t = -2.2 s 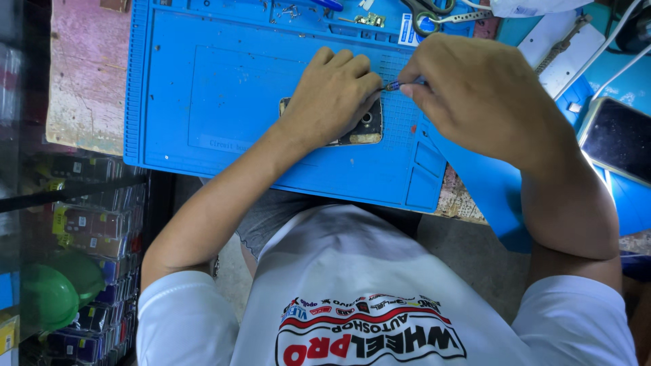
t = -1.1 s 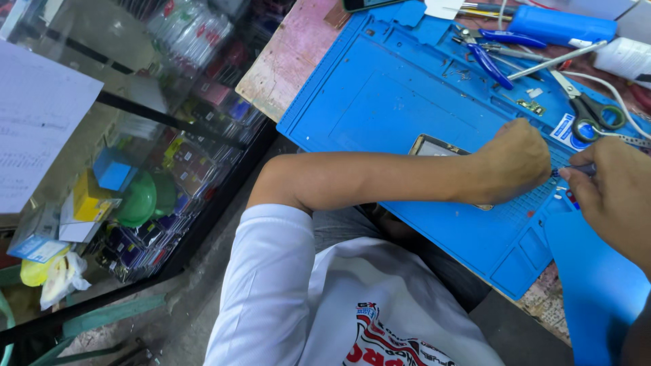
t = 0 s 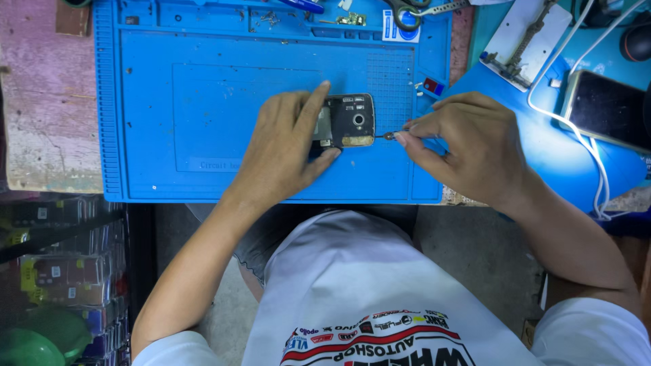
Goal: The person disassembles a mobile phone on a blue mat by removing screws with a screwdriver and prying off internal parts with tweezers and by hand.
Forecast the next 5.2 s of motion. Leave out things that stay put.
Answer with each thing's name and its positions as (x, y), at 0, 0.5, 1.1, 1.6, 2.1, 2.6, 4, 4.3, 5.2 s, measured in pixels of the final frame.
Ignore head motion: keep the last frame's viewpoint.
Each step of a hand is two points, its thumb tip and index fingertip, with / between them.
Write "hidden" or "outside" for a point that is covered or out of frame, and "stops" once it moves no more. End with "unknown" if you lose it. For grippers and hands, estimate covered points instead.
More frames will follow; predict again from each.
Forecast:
blue precision screwdriver: (415, 134) (418, 140) (402, 148) (404, 142) (405, 135) (409, 138) (410, 99) stops
left hand: (336, 154)/(327, 92) (327, 152)/(323, 88) (328, 153)/(326, 91) (332, 150)/(335, 88) (333, 157)/(339, 101) (333, 157)/(340, 99) (314, 170)/(298, 99) (314, 166)/(298, 99) (299, 142)/(291, 112)
right hand: (400, 139)/(421, 138) (401, 142)/(424, 137) (397, 163)/(412, 159) (383, 138)/(381, 103) (405, 142)/(396, 124) (392, 150)/(392, 128) (369, 160)/(370, 150) (372, 148)/(378, 146) (379, 119)/(384, 99)

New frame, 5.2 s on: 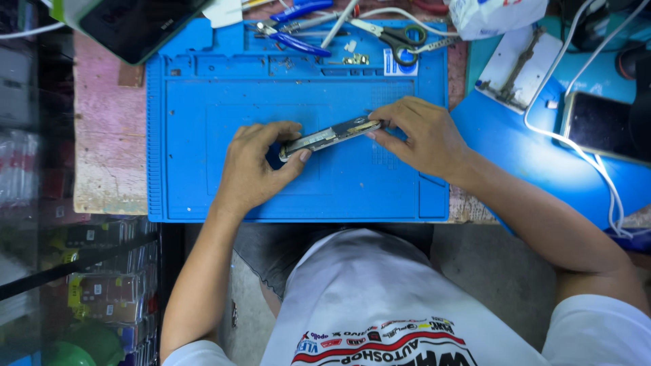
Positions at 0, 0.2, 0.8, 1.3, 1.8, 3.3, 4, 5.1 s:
mobile phone with back cover off: (330, 136) (322, 151) (289, 113) (272, 109) (277, 127) (238, 137) (246, 165) (267, 143)
left hand: (304, 157)/(297, 133) (306, 152)/(313, 156) (265, 105)/(281, 82) (292, 119)/(241, 76) (286, 135)/(235, 84) (185, 135)/(248, 100) (247, 209)/(202, 138) (239, 146)/(289, 118)
right hand: (372, 138)/(375, 120) (360, 131)/(358, 111) (312, 158)/(296, 131) (305, 164)/(304, 145) (310, 173)/(312, 161) (296, 188)/(283, 163) (302, 188)/(300, 166) (307, 191)/(305, 191)

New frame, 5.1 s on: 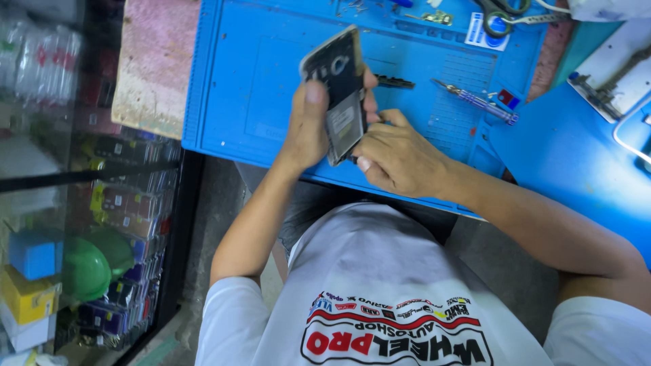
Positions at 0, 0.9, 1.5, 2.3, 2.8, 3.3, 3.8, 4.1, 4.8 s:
mobile phone with back cover off: (339, 97) (350, 88) (308, 77) (273, 74) (261, 65) (265, 73) stops
blue precision screwdriver: (477, 102) (477, 102) (477, 102) (464, 95) (345, 141) (342, 142) (341, 137) (341, 135) (348, 134)
thin bent black strip: hidden hidden (359, 152) (368, 108) stops
left hand: (313, 93)/(366, 73) (349, 76)/(373, 82) (298, 55)/(346, 70) (220, 78)/(290, 42) (204, 59)/(275, 24) (209, 68)/(279, 33) (213, 67)/(282, 34) (216, 67)/(285, 36) (221, 69)/(283, 36)
right hand: (361, 159)/(358, 158) (346, 153)/(358, 155) (359, 164)/(375, 171) (460, 106)/(472, 92) (337, 148)/(335, 132) (339, 149)/(335, 132) (340, 145)/(339, 129) (341, 144)/(337, 126) (350, 145)/(332, 132)

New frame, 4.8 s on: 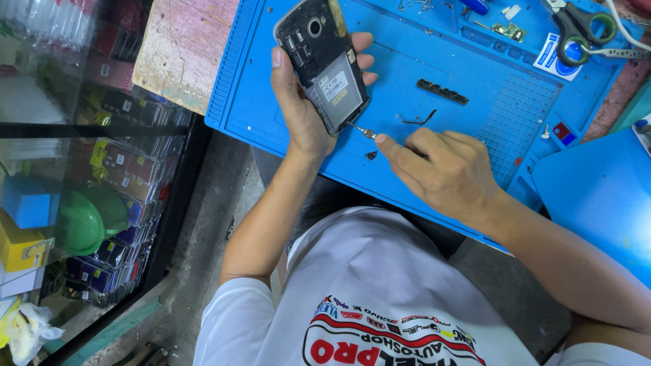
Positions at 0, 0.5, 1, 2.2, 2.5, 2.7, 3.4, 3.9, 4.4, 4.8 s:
mobile phone with back cover off: (322, 64) (323, 66) (366, 76) (377, 51) (377, 54) (376, 47) (363, 60) (339, 49) (332, 44) (339, 49)
blue precision screwdriver: (392, 144) (389, 145) (407, 144) (418, 126) (417, 127) (424, 125) (424, 113) (489, 68) (457, 79) (444, 91)
left hand: (274, 55)/(344, 29) (273, 53)/(344, 26) (320, 105)/(372, 38) (350, 84)/outside (353, 89)/outside (339, 76)/outside (309, 88)/outside (274, 35)/outside (242, 31)/outside (254, 38)/outside
right hand: (391, 156)/(377, 140) (392, 157)/(376, 142) (394, 146)/(394, 137) (403, 135)/(427, 112) (404, 133)/(420, 110) (411, 130)/(428, 115) (398, 118)/(405, 112) (465, 72)/(480, 64) (450, 90)/(457, 66) (433, 101)/(446, 73)

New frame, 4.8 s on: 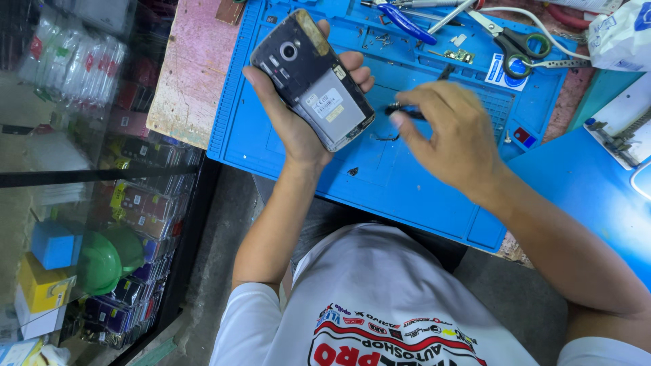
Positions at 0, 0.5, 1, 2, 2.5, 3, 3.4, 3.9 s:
mobile phone with back cover off: (312, 81) (346, 109) (340, 147) (397, 170) (413, 170) (420, 170) stops
blue precision screwdriver: (409, 110) (436, 91) stops
curved metal tweezers: (559, 63) (559, 63) (559, 63) (506, 128) (483, 156) (492, 156) (496, 150) (468, 150)
left hand: (239, 78)/(324, 29) (298, 143)/(346, 60) (304, 185)/(329, 94) (392, 204)/(366, 140) (407, 204)/(377, 153) (412, 204)/(385, 155) stops
right hand: (398, 118)/(404, 93) (388, 144)/(394, 118) (378, 167)/(385, 143) (554, 78)/(562, 68) (477, 167)/(479, 155) (470, 155)/(476, 150) (475, 151)/(477, 147) (465, 156)/(468, 150)

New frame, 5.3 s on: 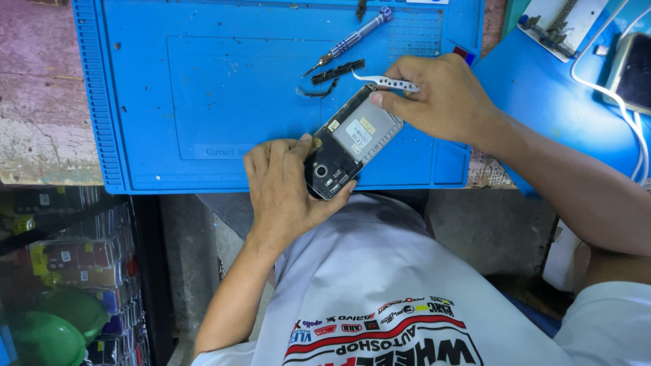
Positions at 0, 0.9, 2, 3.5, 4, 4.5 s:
mobile phone with back cover off: (353, 141) (329, 112) stops
curved metal tweezers: (395, 83) (430, 23) outside hidden hidden hidden
small black triangular fragment: hidden hidden (259, 178) (259, 178) (259, 178) (274, 170)
left hand: (349, 184)/(306, 139) (314, 109)/(314, 75) outside unknown
right hand: (378, 101)/(391, 89) (421, 35)/(433, 25) (453, 27)/(446, 15) (465, 16)/(473, 7) unknown

